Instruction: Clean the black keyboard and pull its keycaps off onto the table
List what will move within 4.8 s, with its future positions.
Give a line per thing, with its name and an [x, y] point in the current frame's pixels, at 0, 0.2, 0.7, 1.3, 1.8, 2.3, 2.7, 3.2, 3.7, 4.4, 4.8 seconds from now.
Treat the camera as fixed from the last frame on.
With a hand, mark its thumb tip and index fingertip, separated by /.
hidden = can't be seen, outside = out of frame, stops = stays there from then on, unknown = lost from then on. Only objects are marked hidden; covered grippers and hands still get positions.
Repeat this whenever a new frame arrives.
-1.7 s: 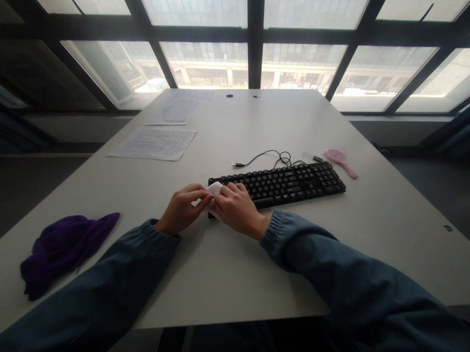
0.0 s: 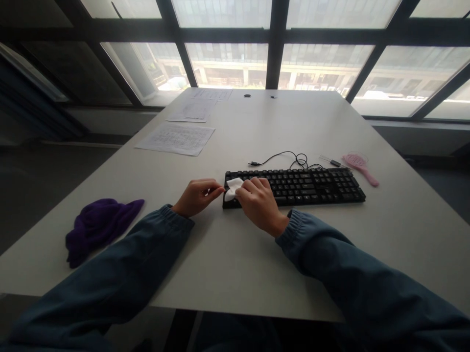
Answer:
white cleaning wipe: [234, 188] [233, 188] [231, 190] [235, 191] [245, 187] [241, 189] [237, 189] [234, 190] [236, 184] [231, 182] [232, 177]
right hand: [238, 195]/[237, 199] [233, 199]/[235, 199] [231, 199]/[234, 201] [237, 194]/[239, 198] [245, 185]/[247, 190] [240, 186]/[242, 190] [234, 188]/[236, 190] [234, 189]/[233, 192] [238, 187]/[235, 191] [239, 189]/[234, 194] [240, 185]/[237, 189]

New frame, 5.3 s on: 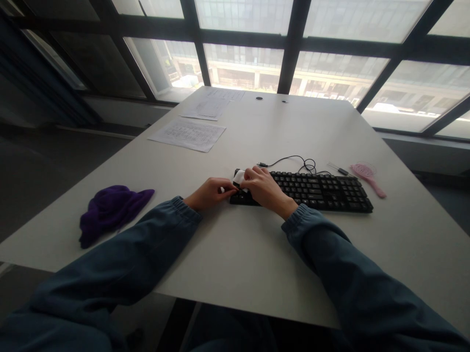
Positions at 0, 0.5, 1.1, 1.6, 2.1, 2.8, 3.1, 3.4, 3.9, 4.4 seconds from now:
white cleaning wipe: [239, 177] [253, 172] [252, 179] [244, 178] [246, 179] [254, 177] [251, 178] [248, 182] stops
right hand: [249, 185]/[242, 190] [258, 170]/[250, 169] [254, 174]/[252, 177] [244, 185]/[246, 186] [248, 179]/[246, 181] [256, 174]/[255, 173] [255, 167]/[252, 170] [246, 168]/[242, 172] [243, 169]/[239, 174] [242, 172]/[239, 174]

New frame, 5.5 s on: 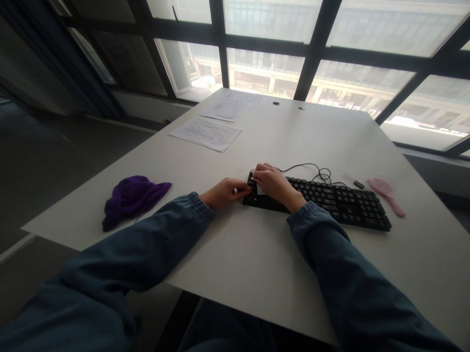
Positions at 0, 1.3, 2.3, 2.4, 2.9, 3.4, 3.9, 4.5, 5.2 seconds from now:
white cleaning wipe: [259, 186] [259, 177] [269, 189] [269, 189] [269, 190] [271, 193] [276, 197] [280, 199] hidden
right hand: [254, 178]/[255, 184] [263, 175]/[259, 180] [264, 176]/[261, 179] [263, 177]/[261, 180] [262, 176]/[261, 179] [262, 178]/[261, 182] [264, 180]/[263, 182] [267, 185]/[266, 188] [262, 184]/[262, 187]

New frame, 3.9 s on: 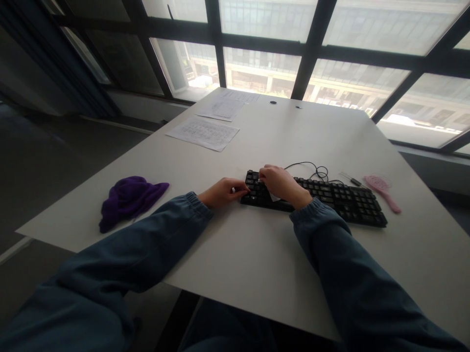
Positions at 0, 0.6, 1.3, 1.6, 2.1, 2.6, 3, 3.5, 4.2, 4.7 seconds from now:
white cleaning wipe: [273, 196] [277, 197] hidden hidden hidden hidden [254, 183] [266, 182] [273, 175] [274, 176]
left hand: [247, 192]/[247, 194] [247, 193]/[247, 195] [248, 193]/[247, 194] [247, 193]/[248, 194] [248, 193]/[247, 194] [247, 193]/[247, 194] [247, 193]/[247, 194] [247, 192]/[247, 193] [269, 190]/[273, 181] [270, 186]/[275, 184]
right hand: [261, 179]/[260, 181] [264, 184]/[263, 187] [259, 183]/[259, 186] [267, 183]/[266, 186] [260, 183]/[260, 187] [266, 174]/[265, 177] [258, 185]/[254, 186] [267, 173]/[263, 175] [273, 201]/[268, 187] [273, 214]/[274, 191]

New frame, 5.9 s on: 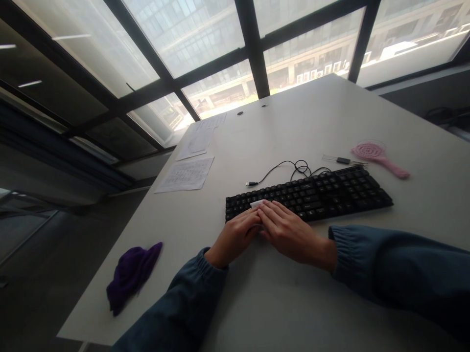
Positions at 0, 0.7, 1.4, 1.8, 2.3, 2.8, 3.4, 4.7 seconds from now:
white cleaning wipe: [257, 204] [246, 212] [268, 215] [258, 214] [256, 212] [277, 208] [260, 213] [255, 210]
left hand: [260, 226]/[266, 222] [245, 226]/[246, 227] [252, 229]/[250, 225] [251, 226]/[250, 229] [249, 226]/[248, 229] [249, 226]/[251, 228] [249, 225]/[249, 231] [251, 226]/[248, 223]
right hand: [263, 230]/[255, 213] [251, 226]/[250, 226] [285, 220]/[284, 225] [266, 223]/[265, 225] [260, 221]/[260, 222] [282, 218]/[280, 221] [258, 226]/[258, 227] [260, 222]/[252, 219]

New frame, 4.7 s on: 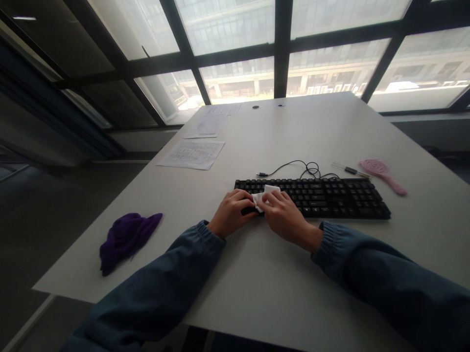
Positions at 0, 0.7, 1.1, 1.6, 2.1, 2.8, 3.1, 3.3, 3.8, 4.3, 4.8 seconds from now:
white cleaning wipe: [264, 198] [268, 197] [266, 195] [270, 194] [273, 190] [274, 193] [275, 189] [274, 193] [274, 190] [276, 189] [270, 194]
left hand: [258, 212]/[255, 209] [259, 212]/[256, 208] [259, 212]/[257, 209] [259, 212]/[257, 208] [259, 213]/[257, 209] [258, 213]/[257, 209] [259, 213]/[257, 209] [259, 213]/[256, 208] [252, 202]/[252, 204] [240, 191]/[245, 191] [241, 192]/[246, 191]
right hand: [267, 209]/[259, 206] [270, 208]/[270, 210] [269, 208]/[263, 206] [274, 205]/[266, 200] [277, 200]/[270, 194] [278, 202]/[273, 202] [280, 199]/[272, 191] [278, 202]/[273, 204] [279, 200]/[271, 195] [283, 197]/[274, 188] [277, 203]/[267, 195]

